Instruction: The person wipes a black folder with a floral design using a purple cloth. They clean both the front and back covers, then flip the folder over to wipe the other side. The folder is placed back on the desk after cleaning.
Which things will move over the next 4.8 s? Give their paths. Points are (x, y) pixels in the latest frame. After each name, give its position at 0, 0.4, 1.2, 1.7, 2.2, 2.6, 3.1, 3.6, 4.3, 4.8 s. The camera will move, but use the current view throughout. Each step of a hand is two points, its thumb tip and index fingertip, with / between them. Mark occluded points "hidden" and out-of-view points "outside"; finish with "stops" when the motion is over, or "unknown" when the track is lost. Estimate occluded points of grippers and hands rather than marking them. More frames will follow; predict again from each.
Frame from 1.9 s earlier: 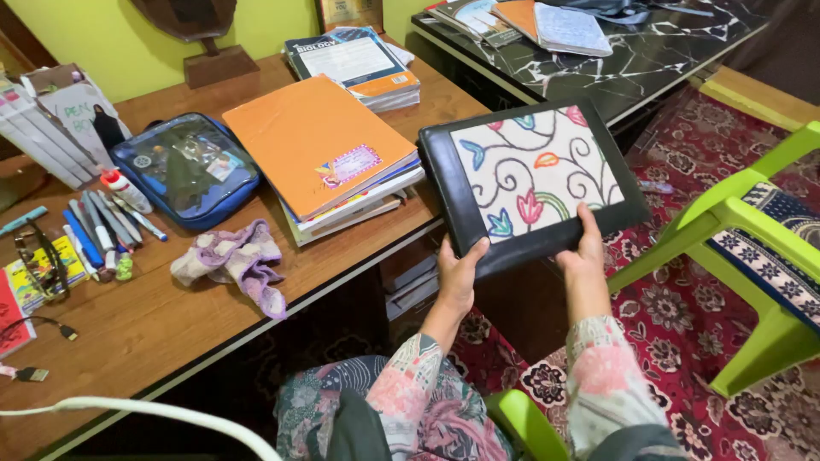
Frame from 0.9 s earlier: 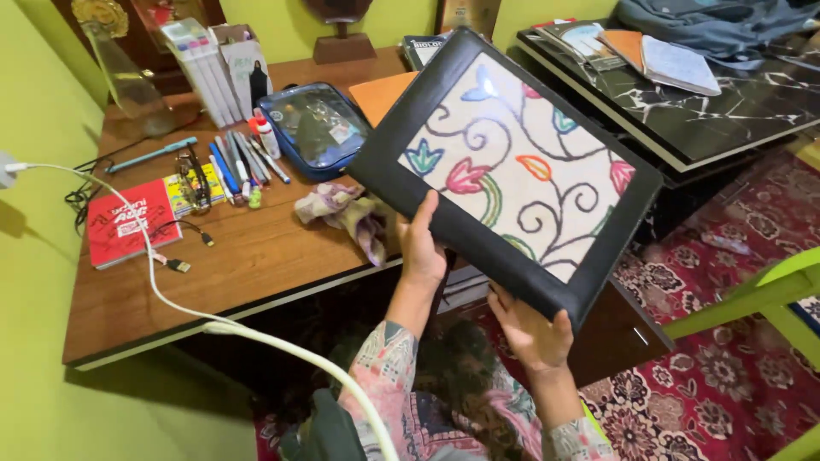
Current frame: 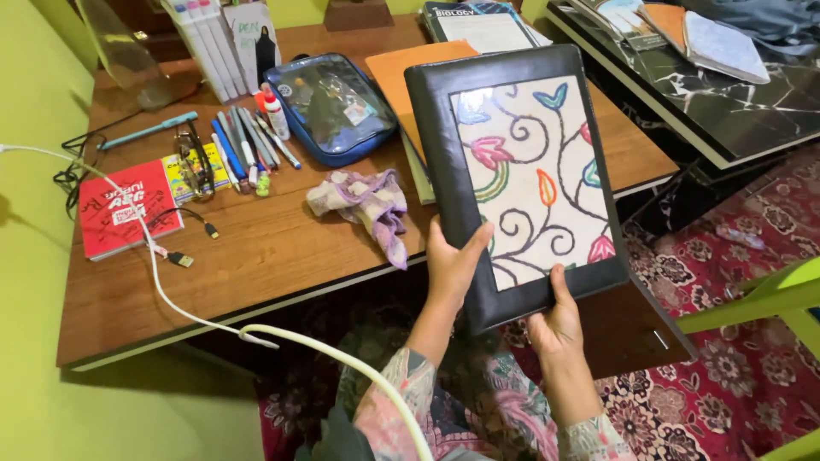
black folder with floral panel: (521, 183) (512, 176) (508, 178) (512, 184) (510, 179) (510, 183) (499, 189) (504, 194) (519, 187) (519, 195)
purple and white cloth: (365, 205) (365, 205) (418, 239) (567, 242) (513, 278) (528, 222) (474, 175) (477, 209) (477, 201) (417, 136)
left hand: (489, 227)/(463, 213) (484, 280)/(476, 269) (478, 289)/(470, 265) (490, 295)/(483, 277) (490, 299)/(483, 279) (490, 297)/(482, 281) (485, 295)/(479, 284) (489, 269)/(472, 262) (439, 164)/(425, 155) (431, 175)/(420, 160)
right hand: (557, 269)/(543, 261) (532, 281)/(518, 290) (457, 269)/(455, 246) (579, 269)/(589, 257) (527, 308)/(537, 280) (539, 248)/(542, 218) (482, 203)/(484, 170) (494, 232)/(484, 205) (488, 228)/(477, 201) (423, 160)/(411, 134)

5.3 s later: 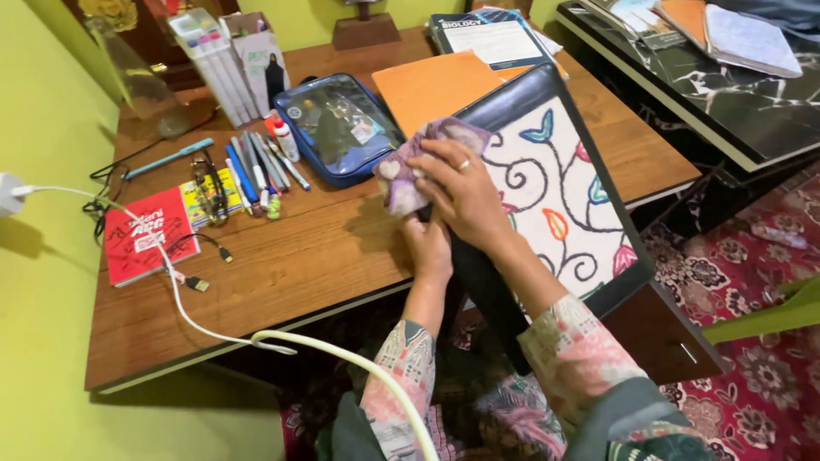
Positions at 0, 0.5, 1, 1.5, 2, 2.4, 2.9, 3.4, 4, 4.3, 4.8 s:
black folder with floral panel: (532, 211) (521, 210) (522, 220) (522, 215) (525, 221) (519, 220) (525, 214) (528, 218) (519, 197) (500, 191) (489, 180)
purple and white cloth: (420, 160) (499, 190) (574, 174) (558, 117) (587, 174) (548, 91) (602, 228) (595, 182) (588, 290) (604, 240) (567, 257)
left hand: (442, 197)/(429, 182) (438, 192)/(428, 182) (450, 168)/(411, 147) (543, 176)/(532, 145) (548, 176)/(537, 146) (544, 173)/(533, 146) (547, 172)/(536, 144) (572, 207)/(582, 188) (589, 244)/(602, 218) (581, 218)/(571, 176) (571, 210)/(559, 168)
right hand: (425, 183)/(421, 160) (502, 209)/(502, 184) (576, 195)/(590, 164) (557, 136)/(566, 105) (590, 197)/(602, 166) (556, 111)/(562, 78) (603, 255)/(621, 224) (605, 209)/(617, 175) (583, 307)/(609, 295) (604, 259)/(624, 243) (566, 283)/(586, 256)

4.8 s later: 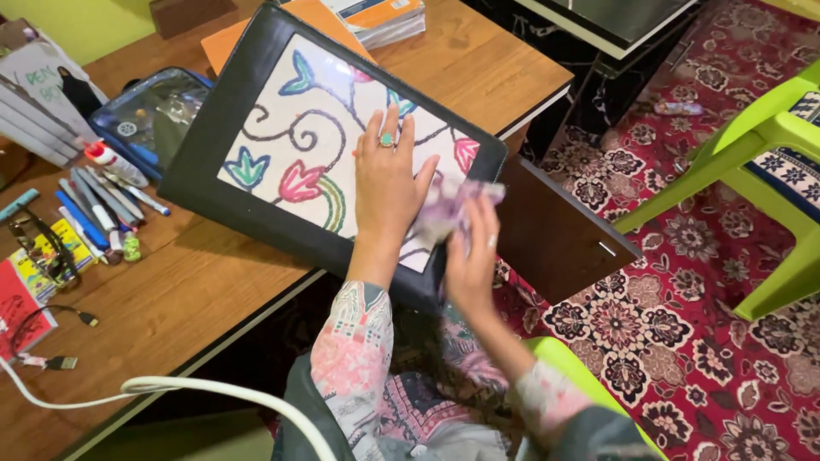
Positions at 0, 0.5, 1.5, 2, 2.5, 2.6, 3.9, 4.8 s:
black folder with floral panel: (340, 154) (346, 147) (345, 151) (352, 168) (347, 172) (343, 174) (347, 186) (314, 178)
purple and white cloth: (451, 209) (426, 269) (441, 269) (441, 294) (418, 336) (408, 342) (545, 165) (453, 271)
left hand: (435, 160)/(408, 119) (436, 155)/(409, 116) (422, 189)/(416, 164) (394, 276)/(404, 265) (361, 263)/(391, 254) (353, 267)/(380, 257) (350, 298)/(351, 279) (352, 311)/(327, 283)
right hand: (457, 234)/(469, 202) (432, 298)/(436, 266) (446, 297)/(456, 267) (457, 315)/(464, 279) (433, 352)/(435, 335) (427, 350)/(431, 336) (555, 155)/(537, 154) (470, 262)/(457, 235)

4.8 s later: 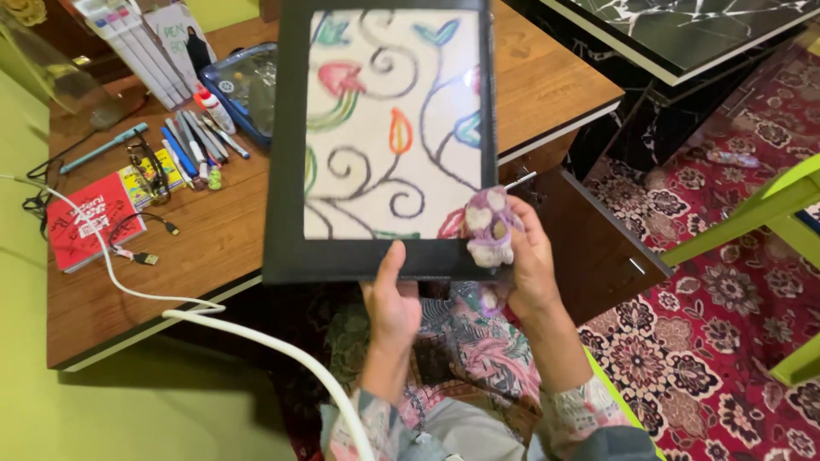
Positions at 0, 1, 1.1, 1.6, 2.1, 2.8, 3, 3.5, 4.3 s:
black folder with floral panel: (384, 128) (404, 128) (410, 134) (407, 136) (397, 143) (387, 165) (386, 164) (370, 179) (436, 111)
purple and white cloth: (489, 230) (441, 228) (483, 180) (423, 241) (479, 170) (467, 209) (478, 207) (512, 186) (451, 234)
left hand: (395, 250)/(376, 225) (372, 228)/(404, 213) (375, 231)/(394, 214) (377, 230)/(403, 217) (381, 253)/(392, 231) (375, 241)/(391, 223) (372, 243)/(387, 225) (412, 234)/(402, 224) (416, 198)/(420, 185)
right hand: (507, 222)/(497, 201) (455, 244)/(459, 212) (498, 187)/(487, 172) (428, 254)/(446, 222) (482, 180)/(498, 156) (460, 223)/(481, 201) (483, 219)/(495, 201) (525, 182)/(514, 170) (450, 242)/(470, 224)

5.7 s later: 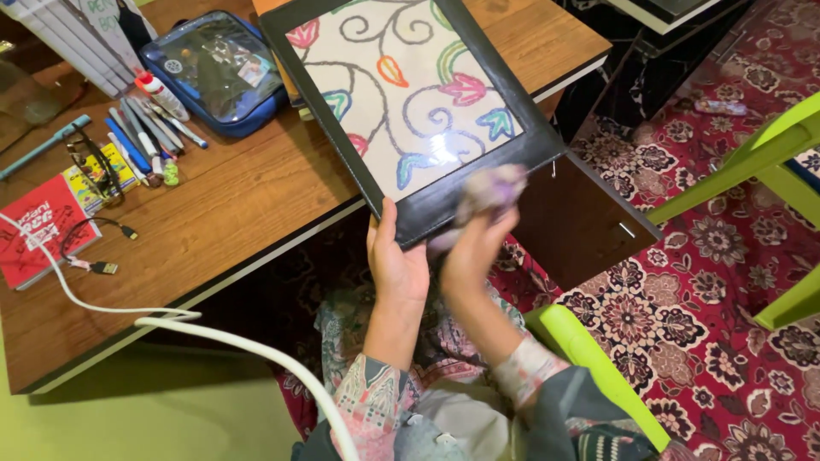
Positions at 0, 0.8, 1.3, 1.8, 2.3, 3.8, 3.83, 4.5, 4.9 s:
black folder with floral panel: (405, 92) (380, 89) (353, 99) (353, 115) (350, 116) (341, 120) (343, 120) (349, 122) (501, 38)
purple and white cloth: (488, 195) (489, 200) (482, 217) (451, 144) (443, 152) (466, 97) (471, 96) (441, 177) (516, 223)
left hand: (384, 204)/(388, 183) (374, 213)/(380, 196) (380, 213)/(396, 198) (379, 229)/(373, 211) (359, 231)/(356, 212) (310, 233)/(308, 223) (311, 233)/(307, 223) (329, 218)/(286, 186) (512, 231)/(430, 113)
right hand: (488, 204)/(502, 193) (490, 206)/(497, 197) (483, 226)/(497, 207) (448, 154)/(458, 138) (440, 164)/(449, 154) (469, 108)/(487, 82) (473, 106)/(490, 83) (415, 181)/(432, 148) (503, 173)/(554, 128)

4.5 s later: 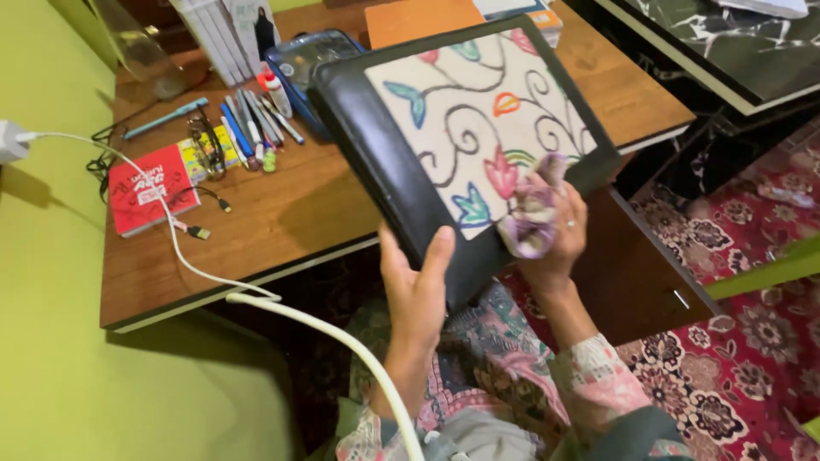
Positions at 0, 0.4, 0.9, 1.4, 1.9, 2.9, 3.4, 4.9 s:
black folder with floral panel: (468, 147) (652, 101) (631, 140) (486, 176) (471, 175) (480, 178) (466, 174) (472, 177)
purple and white cloth: (534, 209) (613, 262) (654, 285) (592, 127) (498, 115) (445, 142) (505, 87) (530, 97)
left hand: (443, 228)/(404, 194) (667, 265)/(600, 156) (497, 186)/(420, 125) (438, 196)/(418, 187) (432, 189)/(416, 185) (436, 208)/(393, 189) (469, 135)/(456, 107) (501, 92)/(494, 64)
right hand: (507, 209)/(534, 181) (609, 215)/(665, 183) (681, 211)/(692, 177) (558, 137)/(569, 144) (488, 135)/(517, 96) (456, 157)/(444, 126) (519, 93)/(519, 65) (529, 123)/(536, 84)

